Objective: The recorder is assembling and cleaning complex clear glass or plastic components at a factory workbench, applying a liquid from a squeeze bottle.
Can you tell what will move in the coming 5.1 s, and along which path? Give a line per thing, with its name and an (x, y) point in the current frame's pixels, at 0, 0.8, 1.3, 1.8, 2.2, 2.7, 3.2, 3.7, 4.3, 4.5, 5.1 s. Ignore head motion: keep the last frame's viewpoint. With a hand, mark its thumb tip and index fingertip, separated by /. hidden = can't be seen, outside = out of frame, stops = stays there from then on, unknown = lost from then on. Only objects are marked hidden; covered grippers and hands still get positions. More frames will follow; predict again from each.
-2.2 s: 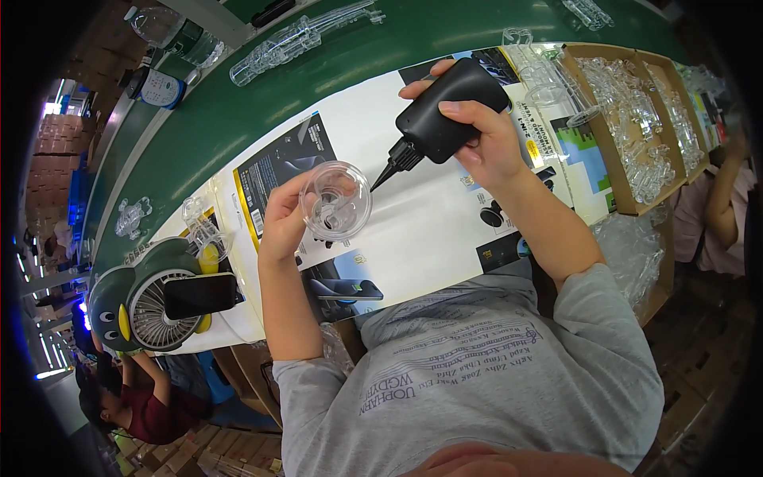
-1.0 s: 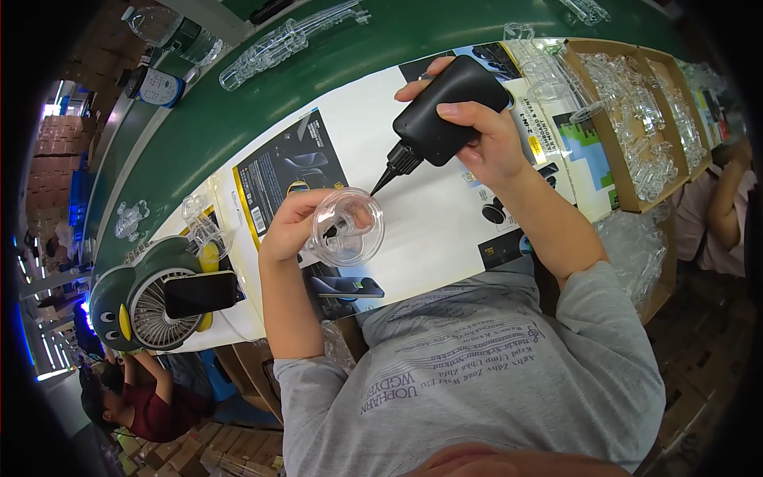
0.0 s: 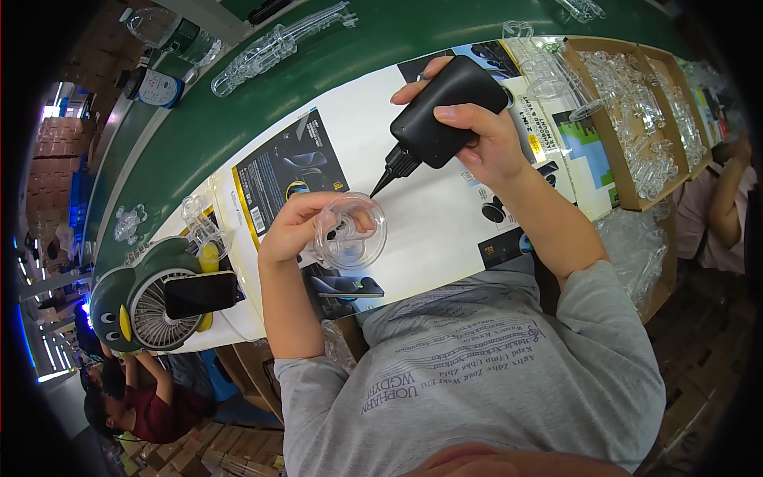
black squeeze bottle: (447, 113) (444, 120) (441, 127) (442, 129) (441, 130) (439, 134) (440, 134) (446, 122) (422, 83) (400, 93) (391, 113)
clear figurine legs with round disc: (346, 233) (353, 245) (357, 250) (363, 248) (364, 249) (364, 249) (365, 249) (359, 235) (331, 184) (334, 183) (323, 162)
left hand: (334, 219)/(364, 205) (350, 224)/(380, 220) (361, 232)/(385, 225) (364, 229)/(386, 232) (366, 231)/(385, 232) (366, 232)/(385, 230) (368, 233)/(387, 229) (358, 220)/(379, 211) (324, 170)/(311, 154) (319, 164)/(305, 155) (299, 142)/(290, 147)
right hand: (446, 113)/(425, 73) (445, 127)/(420, 83) (443, 135)/(419, 93) (441, 140)/(417, 93) (441, 140)/(417, 93) (439, 146)/(416, 98) (438, 147)/(415, 98) (446, 135)/(421, 86) (417, 98)/(411, 65) (424, 110)/(388, 97) (403, 128)/(370, 117)

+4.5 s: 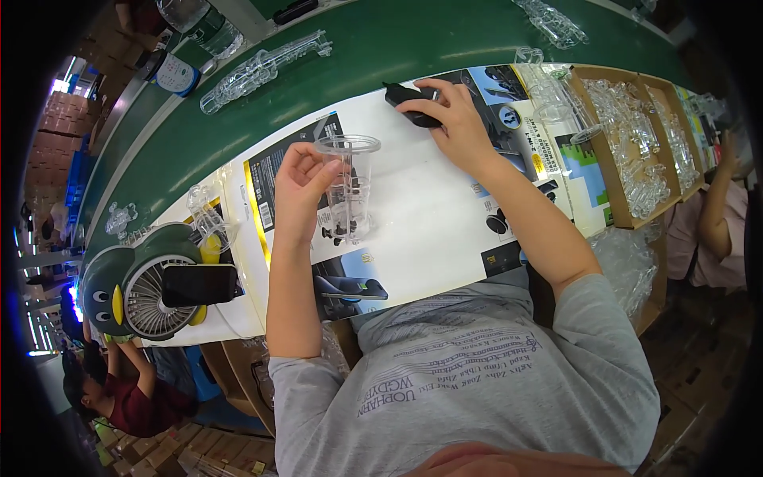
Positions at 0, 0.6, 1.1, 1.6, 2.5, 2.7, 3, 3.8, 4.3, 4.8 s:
black squeeze bottle: (417, 105) (405, 122) stops
clear figurine legs with round disc: (348, 184) (338, 164) (340, 151) (330, 150) (305, 157) (311, 157) (317, 154) (334, 164) (324, 162) (314, 166)
black smartphone: (199, 285) (199, 285) (194, 285) (191, 289) (579, 193) (578, 191) (593, 189) (589, 194) stops
left hand: (336, 164)/(323, 154) (317, 141)/(307, 145) (318, 130)/(311, 137) (297, 133)/(295, 139) (276, 142)/(282, 144) (278, 141)/(283, 142) (287, 143)/(289, 139) (304, 148)/(306, 137) (291, 148)/(296, 136) (283, 149)/(290, 137)
right hand: (436, 124)/(406, 107) (421, 137)/(393, 122) (228, 279)/(213, 260) (203, 286)/(208, 274) (597, 196)/(596, 192) (592, 200)/(601, 186) (570, 208)/(575, 191) (593, 185)/(594, 177) (594, 202)/(597, 200) (587, 222)/(589, 195)

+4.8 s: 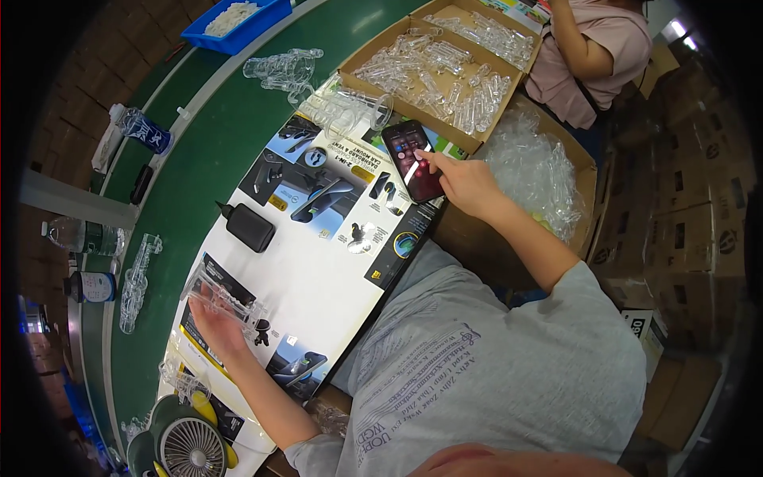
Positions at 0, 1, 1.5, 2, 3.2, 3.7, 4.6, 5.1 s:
clear figurine legs with round disc: (223, 298) (225, 294) (211, 292) (243, 94) (246, 91) (251, 273) (258, 290) (258, 292)
clear figurine torso with arms: (284, 69) (284, 69) (284, 69) (284, 69) (211, 113) (198, 264) (172, 318) (175, 317)
left hand: (195, 301)/(195, 289) (195, 301)/(196, 291) (196, 307)/(191, 294) (199, 291)/(196, 284) (208, 267)/(211, 262) (201, 280)/(224, 249) (166, 331)/(170, 294) (164, 331)/(172, 286)
right hand: (444, 175)/(426, 154) (406, 210)/(394, 209) (246, 303)/(218, 261) (226, 116)/(229, 110) (234, 94)/(232, 97) (264, 279)/(233, 262) (268, 298)/(262, 290) (263, 299)/(255, 293)

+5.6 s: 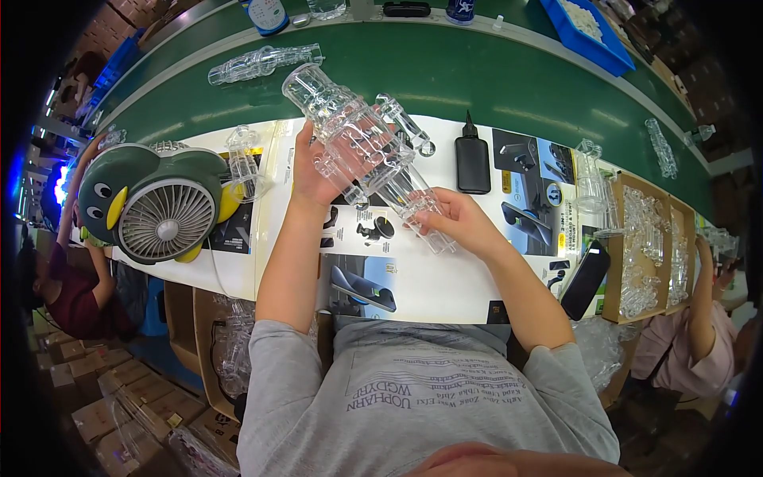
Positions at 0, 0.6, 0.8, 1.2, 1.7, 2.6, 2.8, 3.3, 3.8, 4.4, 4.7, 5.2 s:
clear figurine legs with round disc: (416, 206) (422, 207) (429, 206) (425, 209) (402, 214) (399, 223) (405, 223) (415, 251) (414, 252) (413, 263) (420, 250) (428, 250)
clear figurine torso with arms: (351, 130) (354, 130) (360, 132) (353, 130) (332, 157) (334, 158) (330, 151) (342, 176) (342, 182) (346, 186) (346, 178) (343, 176)
left hand: (305, 116)/(357, 100) (317, 125)/(360, 105) (321, 125)/(365, 109) (305, 120)/(354, 103) (287, 121)/(316, 111) (279, 123)/(315, 113) (272, 113)/(311, 105) (271, 116)/(287, 105) (296, 116)/(311, 126) (290, 116)/(304, 125) (292, 112)/(308, 115) (281, 112)/(307, 112)
right hand: (417, 218)/(408, 200) (421, 215)/(411, 199) (427, 212)/(416, 200) (427, 210)/(410, 204) (405, 243)/(403, 184) (395, 250)/(392, 195) (410, 236)/(394, 201) (413, 249)/(379, 243) (408, 256)/(378, 248) (408, 272)/(380, 252) (415, 253)/(387, 250) (425, 247)/(379, 247)

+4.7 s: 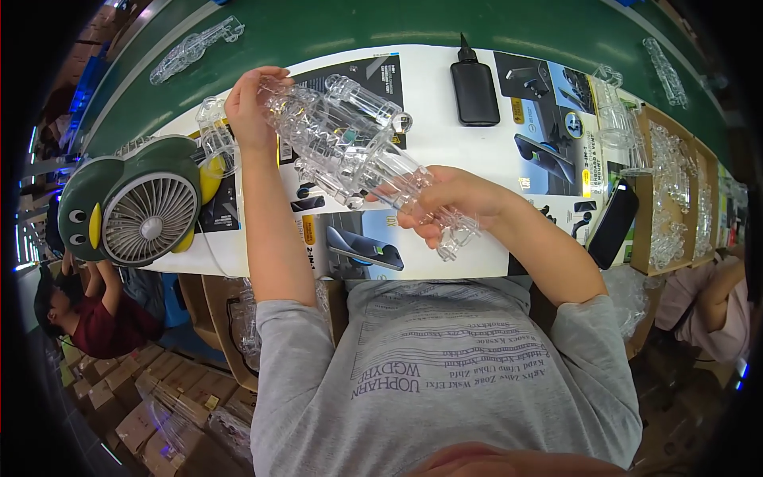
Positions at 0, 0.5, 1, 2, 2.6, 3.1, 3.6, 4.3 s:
clear figurine legs with round disc: (423, 200) (431, 204) (425, 206) (415, 199) (416, 198) (373, 246) (332, 191) outside
clear figurine torso with arms: (327, 129) (324, 127) (328, 129) (332, 133) (334, 129) (316, 127) (259, 45) outside
left hand: (256, 71)/(275, 70) (246, 74)/(275, 67) (260, 72)/(281, 79) (269, 75)/(289, 85) (273, 77)/(293, 87) (251, 74)/(281, 61) (267, 63)/(286, 55) unknown
right hand: (417, 205)/(386, 204) (428, 198)/(374, 201) (416, 210)/(403, 211) (423, 208)/(389, 195) (423, 209)/(390, 197) (415, 162)/(393, 181) (450, 73)/(436, 89) (475, 7)/outside

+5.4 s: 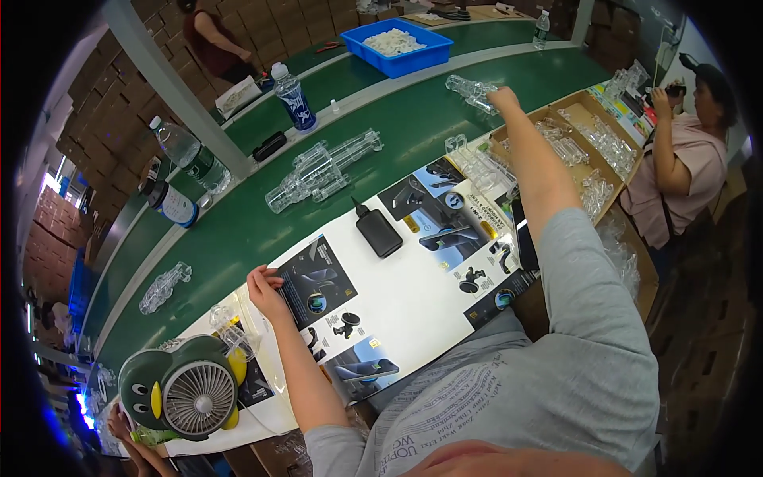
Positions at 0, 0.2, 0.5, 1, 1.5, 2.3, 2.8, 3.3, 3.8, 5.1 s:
black squeeze bottle: (378, 231) (378, 231) (378, 231) (378, 231) (378, 231) (369, 236) (358, 203) (383, 211) (388, 246) (388, 244)
clear figurine legs with round disc: (472, 165) (472, 165) (472, 165) (437, 166) (303, 267) (269, 280) (277, 278) (300, 272) (303, 269) (304, 277)
clear figurine torso with arms: (475, 94) (461, 98) stops
left hand: (250, 276)/(262, 271) (246, 283)/(258, 278) (247, 280)/(259, 275) (248, 281)/(256, 275) (318, 272)/(273, 247) (287, 269)/(266, 262) (293, 273)/(266, 263) (322, 273)/(288, 259) (322, 271)/(290, 261) (324, 270)/(298, 262)
right hand: (478, 100)/(484, 91) (469, 99)/(479, 93) (458, 100)/(462, 88) (422, 160)/(415, 147) (298, 239)/(305, 230) (383, 238)/(362, 251) (362, 228)/(359, 183) (389, 206)/(372, 205) (384, 250)/(370, 226) (383, 245)/(370, 225)

